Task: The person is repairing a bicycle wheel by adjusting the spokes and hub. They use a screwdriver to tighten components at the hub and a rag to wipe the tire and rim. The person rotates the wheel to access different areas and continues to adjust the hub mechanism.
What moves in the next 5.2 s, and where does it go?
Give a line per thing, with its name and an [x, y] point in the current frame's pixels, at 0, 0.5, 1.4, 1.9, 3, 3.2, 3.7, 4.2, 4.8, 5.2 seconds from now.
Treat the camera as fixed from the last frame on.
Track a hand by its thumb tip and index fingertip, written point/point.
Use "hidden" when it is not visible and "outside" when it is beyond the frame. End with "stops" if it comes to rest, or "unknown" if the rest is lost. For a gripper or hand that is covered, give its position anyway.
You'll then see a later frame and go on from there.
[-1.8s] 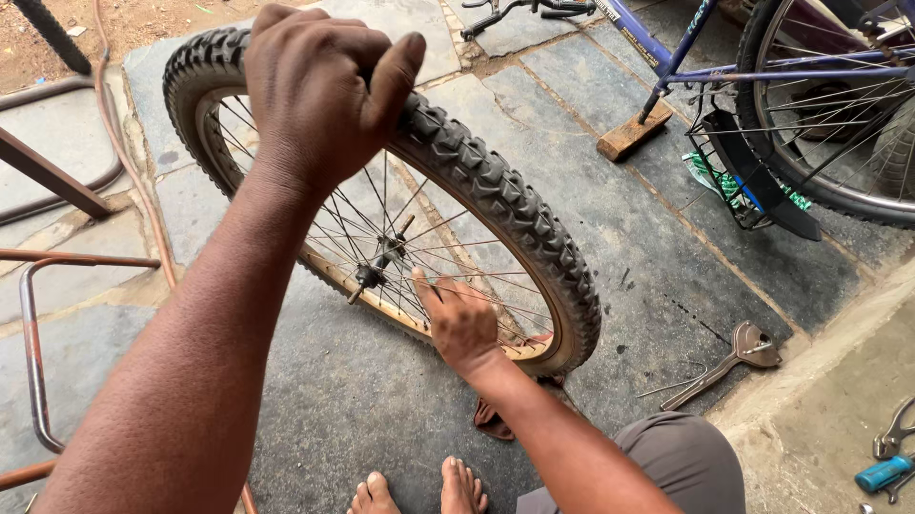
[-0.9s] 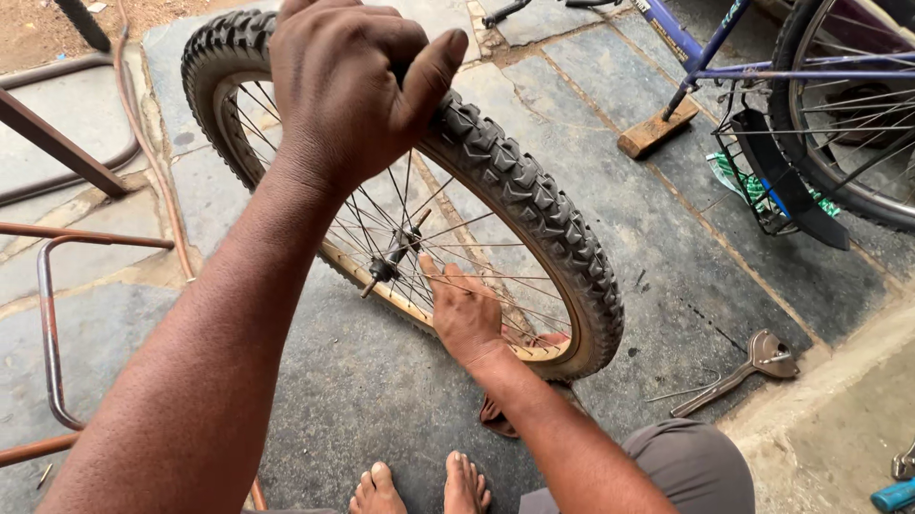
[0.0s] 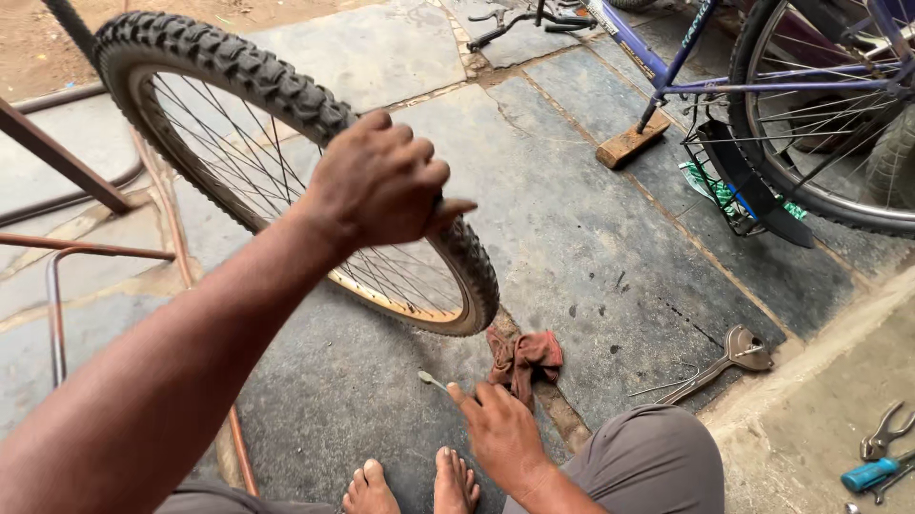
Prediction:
bicycle wheel with knobby tire: [297, 193] [371, 293] [370, 307] [364, 296] [383, 293] [382, 297] [423, 311] [425, 319] [426, 307] [331, 286]
old toothbrush: [440, 385] [466, 358] [417, 337] [462, 350] [475, 428] [475, 386] [465, 351] [463, 356] [483, 348] [457, 466]
left hand: [467, 205]/[407, 191] [323, 88]/[307, 139] [416, 130]/[392, 153] [360, 96]/[341, 129] [325, 104]/[334, 152] [435, 131]/[400, 161] [551, 218]/[483, 208] [555, 225]/[482, 220] [498, 180]/[450, 194] [549, 339]/[473, 293]
right hand: [475, 419]/[455, 387] [464, 378]/[448, 345] [440, 349]/[413, 325] [481, 389]/[458, 347] [500, 465]/[491, 430] [491, 420]/[476, 376] [482, 376]/[464, 348] [470, 383]/[454, 358] [501, 380]/[504, 367] [481, 500]/[477, 471]

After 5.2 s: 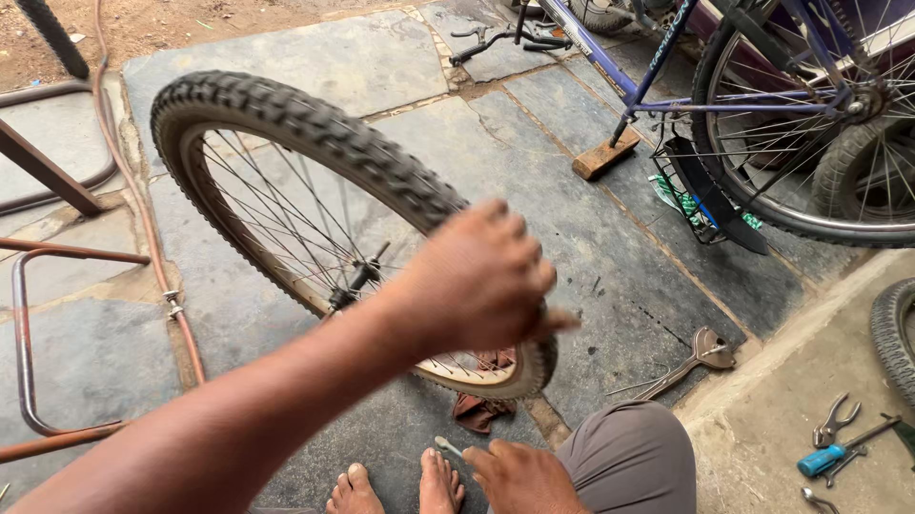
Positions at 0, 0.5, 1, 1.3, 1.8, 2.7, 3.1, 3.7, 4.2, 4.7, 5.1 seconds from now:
bicycle wheel with knobby tire: [357, 268] [384, 289] [388, 277] [390, 276] [388, 277] [378, 263] [376, 275] [392, 283] [355, 265] [339, 272] [374, 294]
old toothbrush: [455, 450] [476, 384] [421, 320] [425, 320] [432, 314] [429, 306] [413, 305] [418, 313] [443, 391] [498, 447] [429, 326]
left hand: [573, 324]/[496, 280] [524, 200]/[444, 209] [561, 213]/[477, 219] [557, 201]/[480, 214] [556, 193]/[476, 209] [543, 173]/[466, 194] [541, 176]/[467, 193] [537, 173]/[466, 192] [408, 105]/[371, 128] [441, 166]/[373, 191] [488, 153]/[423, 185]
right hand: [478, 482]/[474, 454] [481, 413]/[471, 382] [427, 343]/[410, 319] [431, 339]/[419, 307] [439, 333]/[420, 305] [437, 327]/[419, 299] [428, 327]/[408, 300] [429, 335]/[420, 325] [484, 424]/[460, 396] [508, 476]/[500, 440] [440, 348]/[426, 324]

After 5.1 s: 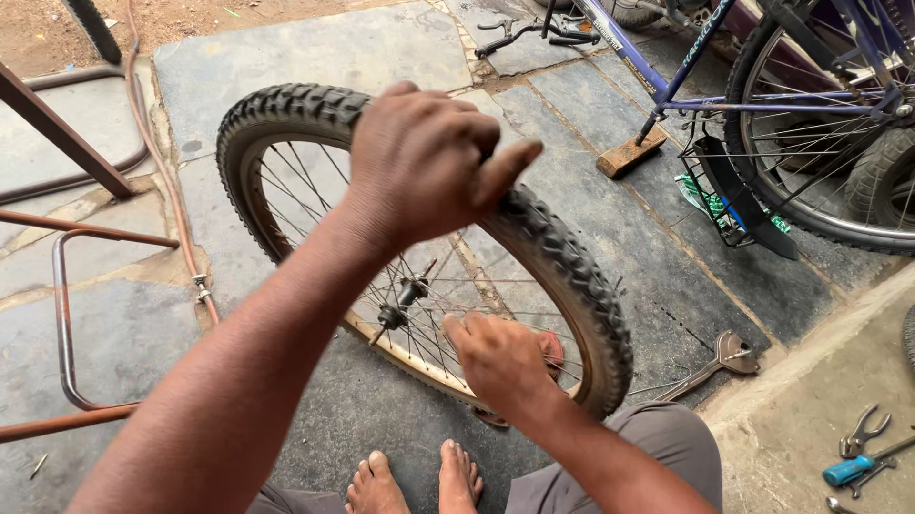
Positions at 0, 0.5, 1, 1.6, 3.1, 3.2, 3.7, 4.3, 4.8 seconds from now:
bicycle wheel with knobby tire: [409, 288] [414, 292] [418, 295] [417, 289] [349, 258] [352, 259] [349, 255] [350, 258] [341, 259]
old toothbrush: [456, 321] [447, 325] [469, 322] [467, 316] [404, 317] [388, 315] [393, 305] [383, 313] [421, 331]
left hand: [529, 151]/[460, 182] [569, 185]/[499, 199] [561, 162]/[491, 190] [568, 162]/[498, 187] [408, 103]/[367, 127] [411, 101]/[370, 122] [409, 102]/[371, 118] [396, 100]/[361, 123] [406, 83]/[368, 116]
right hand: [467, 344]/[454, 319] [459, 350]/[443, 330] [468, 358]/[466, 345] [468, 328]/[456, 309] [422, 339]/[418, 314] [400, 326]/[389, 301] [401, 330]/[388, 292] [404, 328]/[377, 302] [448, 368]/[433, 339]

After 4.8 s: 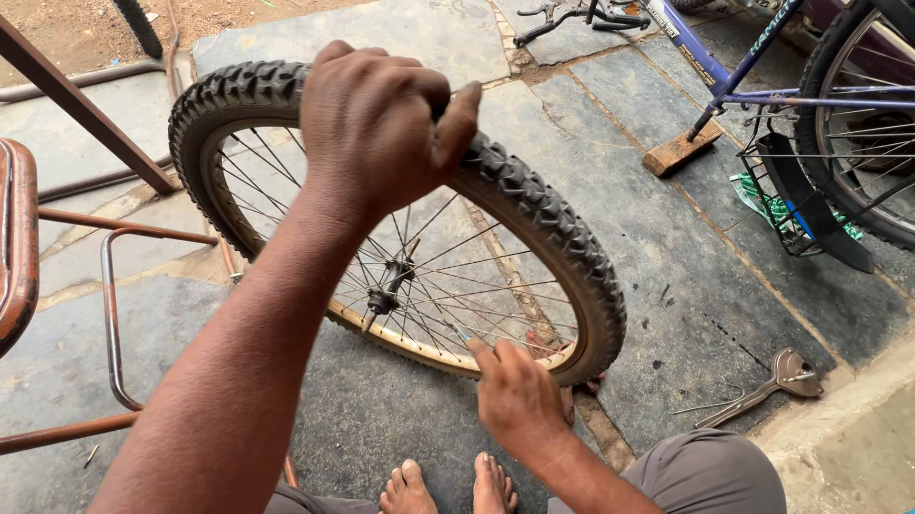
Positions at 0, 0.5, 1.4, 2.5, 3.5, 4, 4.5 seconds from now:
bicycle wheel with knobby tire: [396, 268] [402, 262] hidden [458, 255] [460, 250] [462, 243] [462, 255]
old toothbrush: [467, 340] [426, 313] [485, 304] [478, 303] [425, 338] [450, 309] [471, 306]
left hand: [472, 88]/[429, 121] [559, 107]/[498, 147] unknown
right hand: [493, 380]/[479, 348] [438, 332]/[422, 311] [490, 319]/[486, 305] [484, 312]/[485, 307] [430, 328]/[417, 339] [442, 327]/[427, 336] [484, 310]/[488, 305]

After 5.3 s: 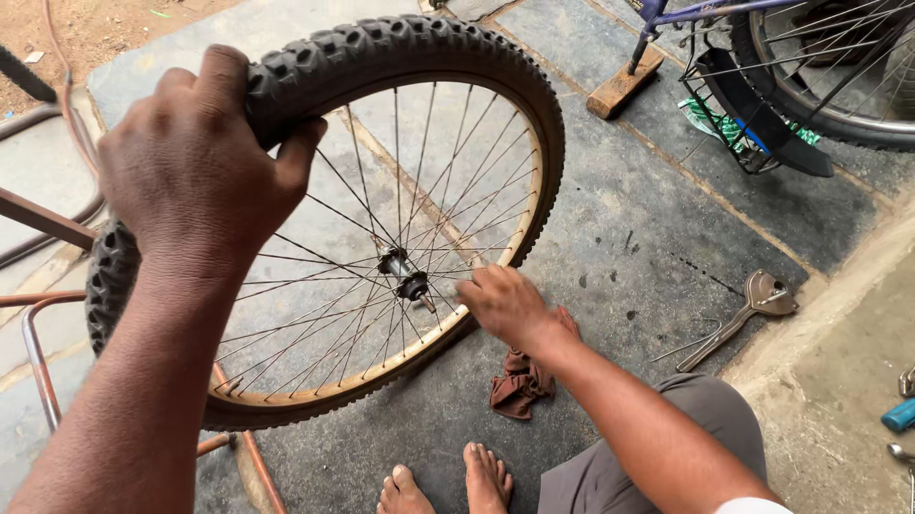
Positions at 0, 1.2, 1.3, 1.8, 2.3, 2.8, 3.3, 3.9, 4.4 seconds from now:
old toothbrush: [460, 296] [473, 292] [450, 295] [440, 301] [436, 322] [350, 392] [414, 327] [435, 326] [485, 309]
left hand: [304, 115]/[233, 82] [301, 111]/[224, 81] [301, 112]/[230, 83] [313, 105]/[238, 74] [324, 107]/[254, 79] [330, 103]/[254, 68] [331, 107]/[253, 69] [325, 108]/[251, 80] [322, 112]/[249, 88]
right hand: [474, 281]/[484, 280] [481, 291]/[486, 290] [466, 297]/[470, 294] [439, 326]/[436, 336] [445, 312]/[429, 335] [371, 371]/[371, 403] [413, 332]/[400, 342] [429, 343]/[421, 348] [482, 305]/[484, 296]

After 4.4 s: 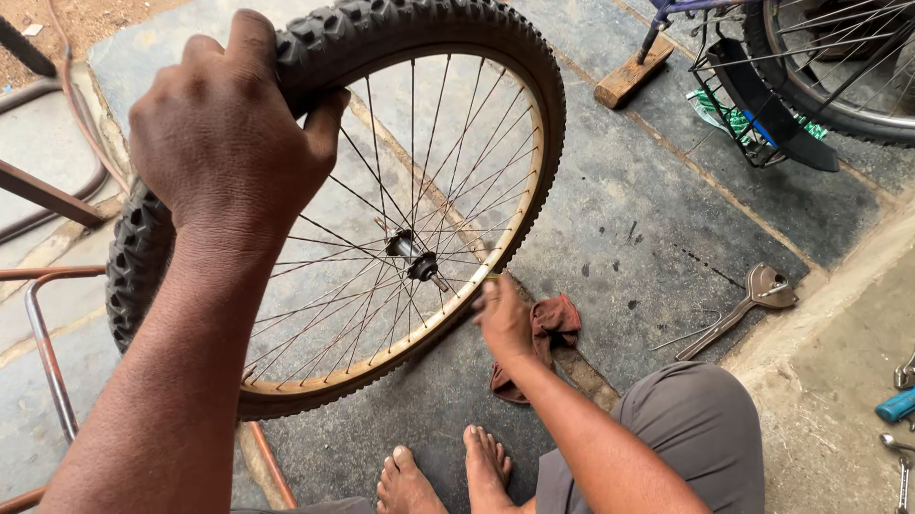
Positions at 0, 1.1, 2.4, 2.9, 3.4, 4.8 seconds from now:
bicycle wheel with knobby tire: [403, 244] [394, 252] [331, 357] stops
old toothbrush: [483, 297] [449, 274] [403, 311] [368, 318] [345, 316] [394, 313]
left hand: [328, 90]/[256, 62] [343, 104]/[265, 71] [128, 445]/[90, 472] [133, 455]/[97, 466] [132, 459]/[101, 476] [135, 463]/[95, 482]
right hand: [480, 293]/[482, 285] [475, 275]/[494, 270] [419, 315]/[408, 302] [360, 330]/[360, 315] [362, 342]/[353, 330] [398, 321]/[389, 310]

